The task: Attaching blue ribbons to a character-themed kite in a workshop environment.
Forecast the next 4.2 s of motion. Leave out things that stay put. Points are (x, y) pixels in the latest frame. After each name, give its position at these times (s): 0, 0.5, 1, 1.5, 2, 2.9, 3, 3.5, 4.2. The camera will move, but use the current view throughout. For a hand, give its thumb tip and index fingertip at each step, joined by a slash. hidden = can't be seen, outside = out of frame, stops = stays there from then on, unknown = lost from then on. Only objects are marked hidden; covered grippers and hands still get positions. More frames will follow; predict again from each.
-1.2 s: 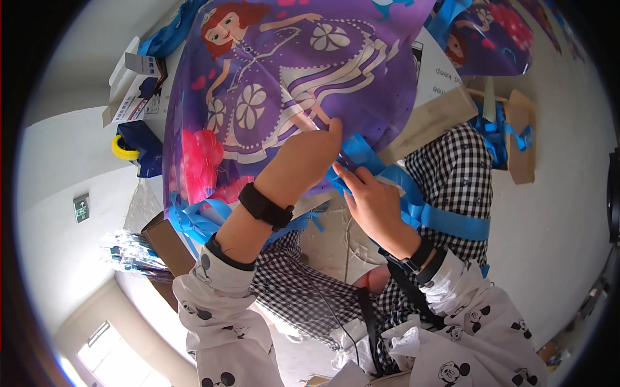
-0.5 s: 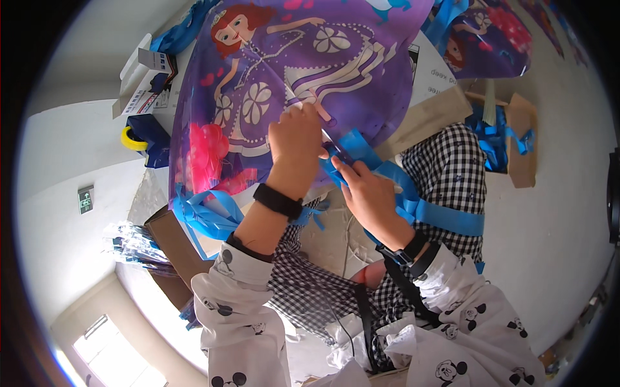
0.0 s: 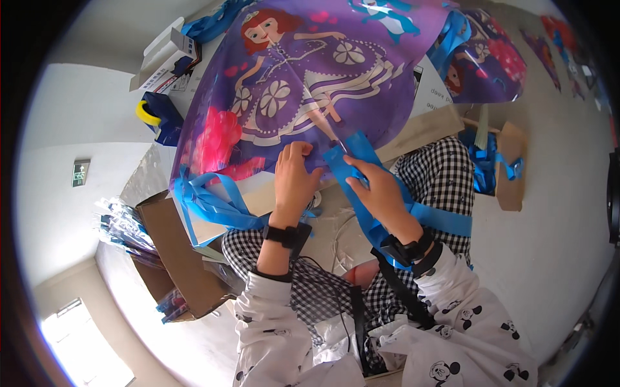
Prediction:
purple princess kite: (302, 85) (302, 85) (302, 85) (302, 85) (304, 82) (312, 72) (309, 73) (312, 73) (297, 79)
long blue ribbon strip: (441, 220) (435, 238) (438, 272) (428, 254) (477, 273) (454, 228) (450, 227) stops
blue ribbon kite tail: (354, 169) (365, 194) (344, 202) (355, 190) (379, 183) (356, 166) (351, 165) (365, 171) (346, 188)
left hand: (322, 164)/(309, 150) (375, 208)/(366, 195) (335, 218)/(344, 215) (273, 181)/(267, 170) (361, 153)/(357, 134) (379, 80)/(376, 62) (374, 82)/(372, 62) (351, 126)/(348, 101) (304, 160)/(305, 143)
right hand: (351, 180)/(351, 157) (440, 187)/(437, 176) (427, 239)/(428, 222) (416, 255)/(420, 235) (488, 245)/(480, 229) (458, 220)/(440, 211) (453, 220)/(436, 211) (447, 217)/(431, 208) (449, 209)/(435, 203)

